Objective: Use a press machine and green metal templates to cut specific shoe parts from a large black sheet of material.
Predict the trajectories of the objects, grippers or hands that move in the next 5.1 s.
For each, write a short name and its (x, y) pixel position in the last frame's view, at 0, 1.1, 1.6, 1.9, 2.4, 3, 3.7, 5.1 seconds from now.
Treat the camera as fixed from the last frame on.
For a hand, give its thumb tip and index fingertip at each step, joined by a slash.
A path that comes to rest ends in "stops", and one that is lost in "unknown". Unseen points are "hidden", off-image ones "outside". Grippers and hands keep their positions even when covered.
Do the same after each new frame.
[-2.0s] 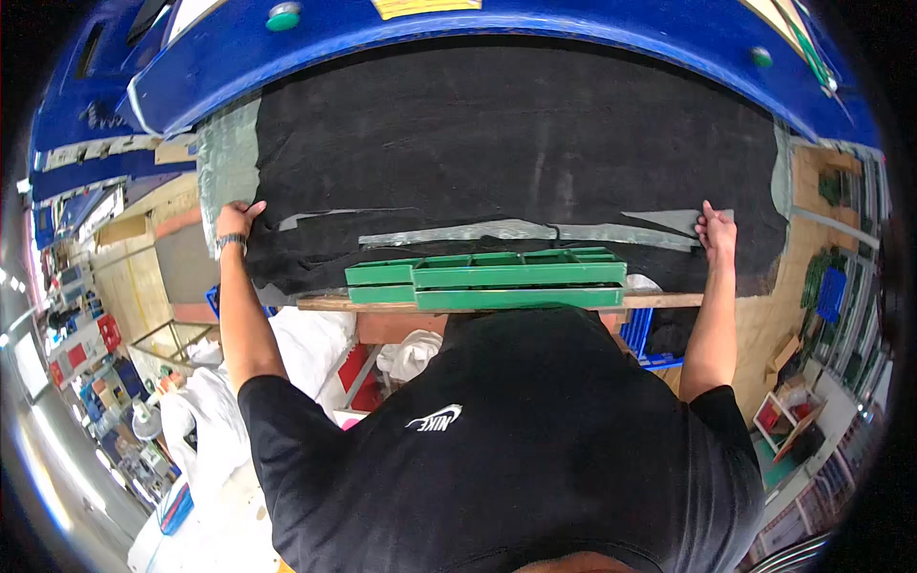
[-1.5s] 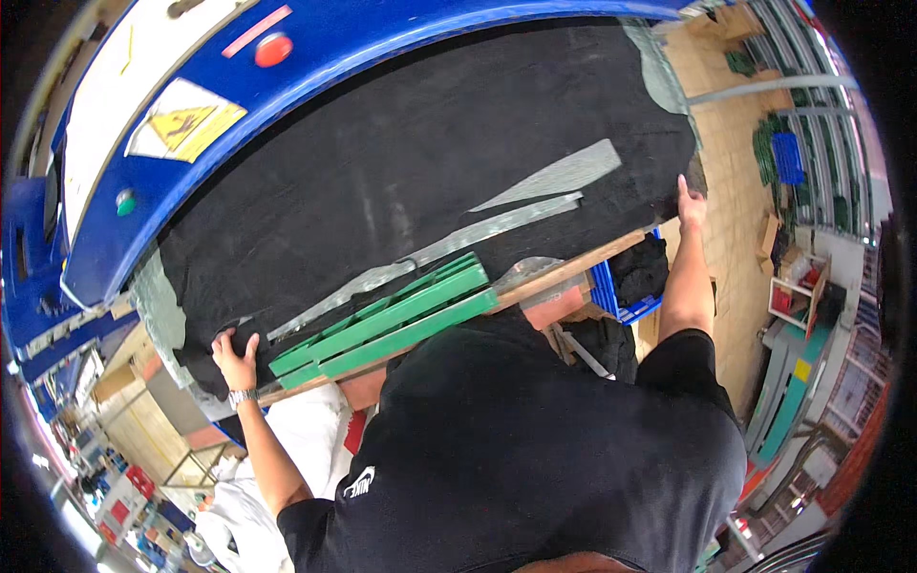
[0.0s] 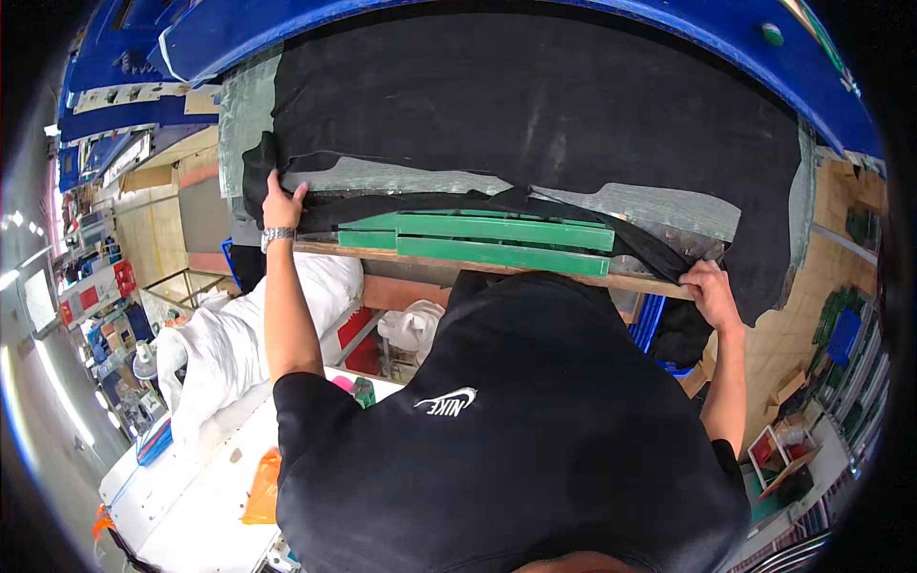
large black sheet of material: (523, 107) (513, 102) (492, 75) stops
green metal cutting template: (480, 226) (480, 226) (459, 212) (449, 152) (457, 121) (449, 126) stops
left hand: (306, 186)/(280, 170) (317, 180)/(311, 176) (336, 194)/(330, 183) (336, 190)/(327, 180) (344, 152)/(326, 138) (333, 147)/(318, 141) (324, 146)/(311, 143) (322, 141)/(310, 138)
right hand: (691, 285)/(685, 280) (590, 214)/(593, 206) (557, 226)/(568, 218) (560, 181)/(582, 170) (529, 153)/(534, 145) (569, 164)/(579, 122) (563, 166)/(574, 127) (559, 169)/(565, 127)

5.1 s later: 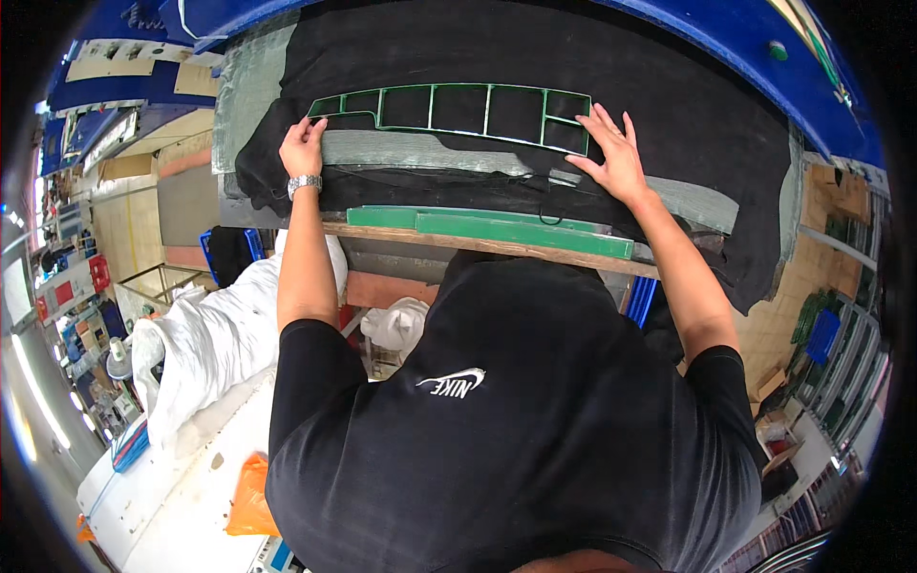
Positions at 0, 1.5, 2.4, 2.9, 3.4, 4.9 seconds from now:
green metal cutting template: (458, 110) (428, 107) (434, 99) stops
green metal cutting template: (490, 228) (490, 228) (490, 228) (507, 238) (603, 260) (646, 140)
left hand: (324, 120)/(311, 118) (311, 126)/(296, 122) (368, 153)/(354, 130) (489, 243)/(486, 237) (567, 275)/(567, 265) (539, 156)/(529, 130)
right hand: (571, 157)/(579, 117) (560, 146)/(564, 106) (588, 157)/(596, 109) (665, 266)/(669, 264) (609, 307)/(608, 240) (636, 165)/(631, 108)

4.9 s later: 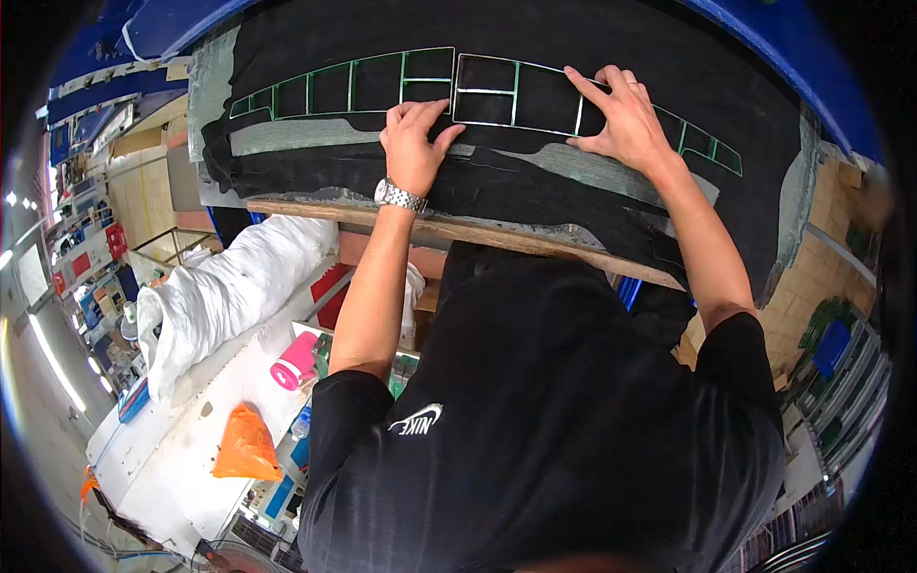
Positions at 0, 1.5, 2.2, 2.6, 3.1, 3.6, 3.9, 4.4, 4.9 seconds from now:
green metal cutting template: (595, 107) (639, 129) (664, 121) (662, 46) (662, 46) (662, 46) (662, 46) (662, 46) (632, 85)
sliding press table with wooden edge: (480, 186) (480, 186) (480, 186) (501, 151) (479, 57) (506, 58) (554, 50) (541, 99) (433, 192)
left hand: (460, 130)/(448, 104) (435, 128)/(437, 118) (443, 132)/(443, 108) (486, 188)/(479, 161) (515, 93)/(509, 69) (510, 72)/(504, 49) (497, 60)/(492, 33) (483, 119)/(477, 97) (438, 87)/(437, 77)
right hand: (583, 137)/(570, 70) (715, 172)/(724, 166) (718, 171)/(729, 163) (760, 140)/(771, 132) (766, 15)/(756, 21) (658, 116)/(674, 94) (650, 97)/(661, 85) (632, 155)/(645, 142) (606, 132)/(604, 71)

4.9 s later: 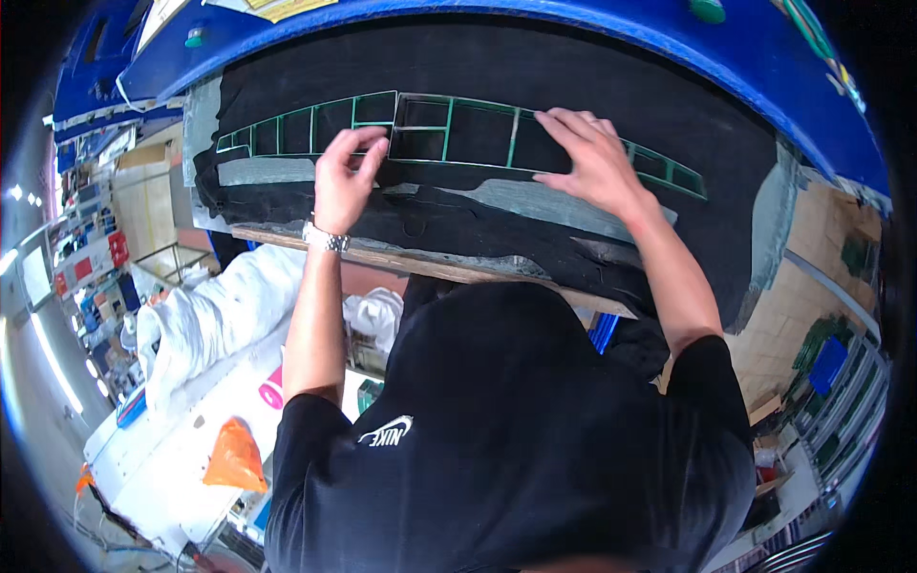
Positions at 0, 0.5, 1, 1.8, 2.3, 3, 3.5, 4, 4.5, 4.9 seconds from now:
green metal cutting template: (308, 130) (308, 130) (308, 130) (308, 130) (295, 143) (300, 119) (306, 114) (292, 121) stops
green metal cutting template: (545, 140) (653, 107) (667, 101) stops
long black cut shoe part: hidden (555, 167) (517, 210) (426, 196) (393, 224) stops
long black cut shoe part: hidden hidden hidden hidden hidden (316, 144) (315, 138) (251, 247) (238, 258) (356, 226)
left hand: (383, 146)/(383, 134) (459, 140)/(454, 116) (471, 234)/(460, 215) (395, 286)/(394, 284) (313, 177)/(325, 164) (322, 164)/(339, 154) (336, 134)/(352, 138) (246, 271)/(249, 253) (215, 286)/(215, 236) (311, 280)/(330, 236)
right hand: (551, 176)/(546, 113) (666, 142)/(678, 95) (558, 213)/(540, 165) (486, 60)/(490, 49) (356, 154)/(328, 112) (341, 116)/(351, 87) (348, 111)/(349, 89) (343, 131)/(327, 91) (280, 197)/(261, 234) (454, 124)/(449, 130)

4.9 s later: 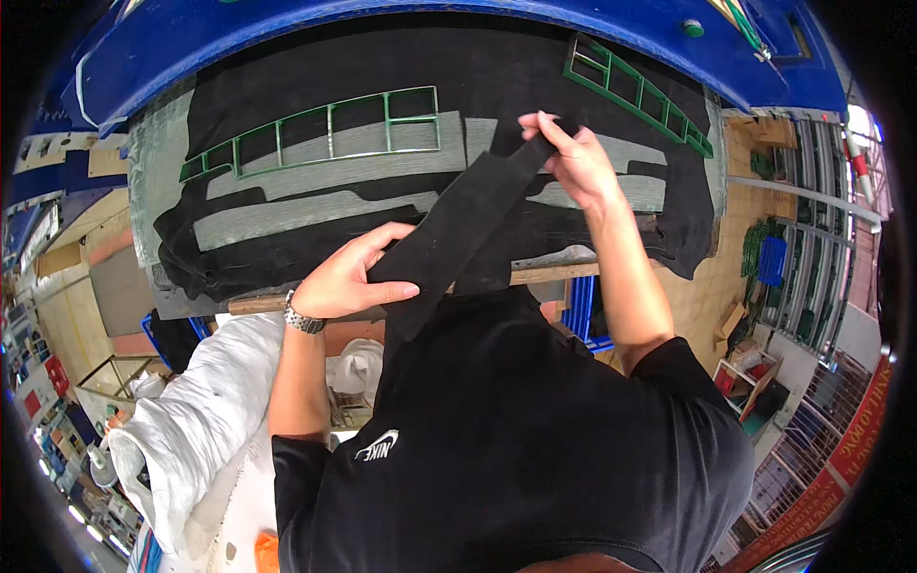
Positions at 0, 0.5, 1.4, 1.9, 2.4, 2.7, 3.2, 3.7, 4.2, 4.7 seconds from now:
long black cut shoe part: (494, 258) (500, 239) (509, 211) (539, 410) (511, 322) (458, 295) (407, 423) (472, 465) (513, 444) (516, 445)
long black cut shoe part: (458, 222) (494, 199) (491, 200) (547, 326) (503, 228) (446, 255) (400, 416) (472, 464) (513, 443) (516, 446)
left hand: (416, 296)/(427, 239) (463, 317)/(459, 290) (431, 312)/(416, 299) (515, 305)/(524, 223) (507, 282)/(495, 239) (489, 312)/(470, 276) (471, 410)/(460, 402) (509, 415)/(503, 413) (524, 394)/(523, 390) (528, 388)/(526, 383)
right hand: (539, 116)/(523, 123) (529, 87)/(526, 86) (514, 75)/(524, 63) (667, 322)/(658, 336) (596, 48)/(589, 27) (301, 3)/outside (243, 427)/(237, 417) (424, 509)/(418, 510) (502, 475)/(500, 475) (469, 438)/(469, 440)

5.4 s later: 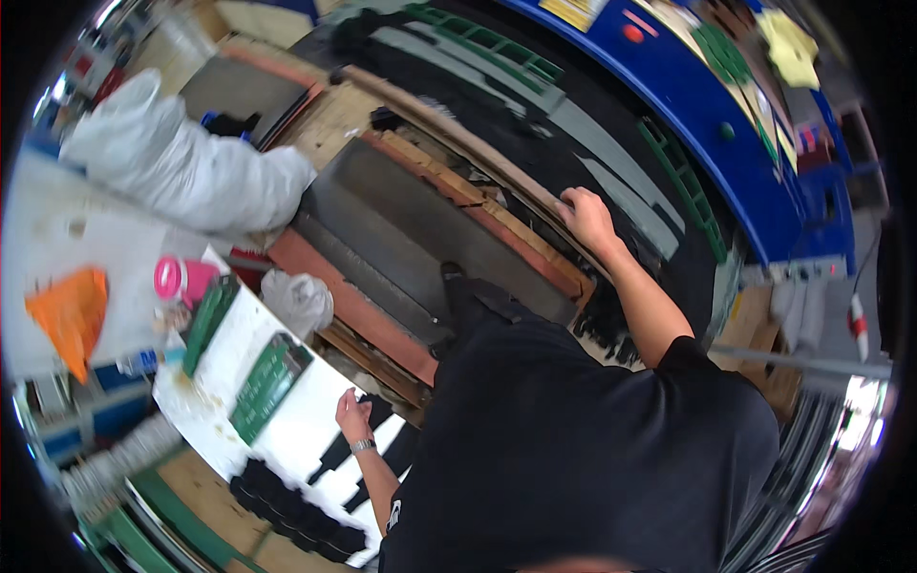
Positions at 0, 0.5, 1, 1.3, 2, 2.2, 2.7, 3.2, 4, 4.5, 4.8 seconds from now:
large black sheet of material: (595, 100) (595, 100) (595, 100) (595, 100) (595, 100) (595, 100) (595, 100) (595, 100) (538, 90) (549, 97) (553, 109)
green metal cutting template: (487, 43) (487, 43) (485, 56) (476, 60) (466, 70) (463, 97) (481, 147) (474, 163) (452, 179) stops
green metal cutting template: (683, 183) (683, 183) (678, 194) (665, 194) (566, 210) (563, 208) (575, 206) (582, 215) stops
sliding press table with wooden edge: (487, 150) (493, 221) (479, 220) stops
left hand: (347, 391)/(353, 389) (445, 171)/(443, 168) (440, 94)/(471, 58) (441, 77)/(469, 54) (431, 83)/(467, 57) (419, 104)/(461, 75) (452, 156)/(501, 131) (444, 154)/(480, 128) (403, 33)/(380, 32) (393, 33)/(368, 28) (372, 42)/(348, 39)
right hand: (553, 208)/(560, 204) (556, 237)/(571, 240) (657, 208)/(685, 183) (655, 215)/(675, 186) (565, 245)/(578, 193) (565, 242)/(576, 194) (618, 208)/(628, 204) (658, 231)/(664, 235) (711, 298)/(718, 326) (709, 312)/(712, 331) (705, 328)/(710, 344)

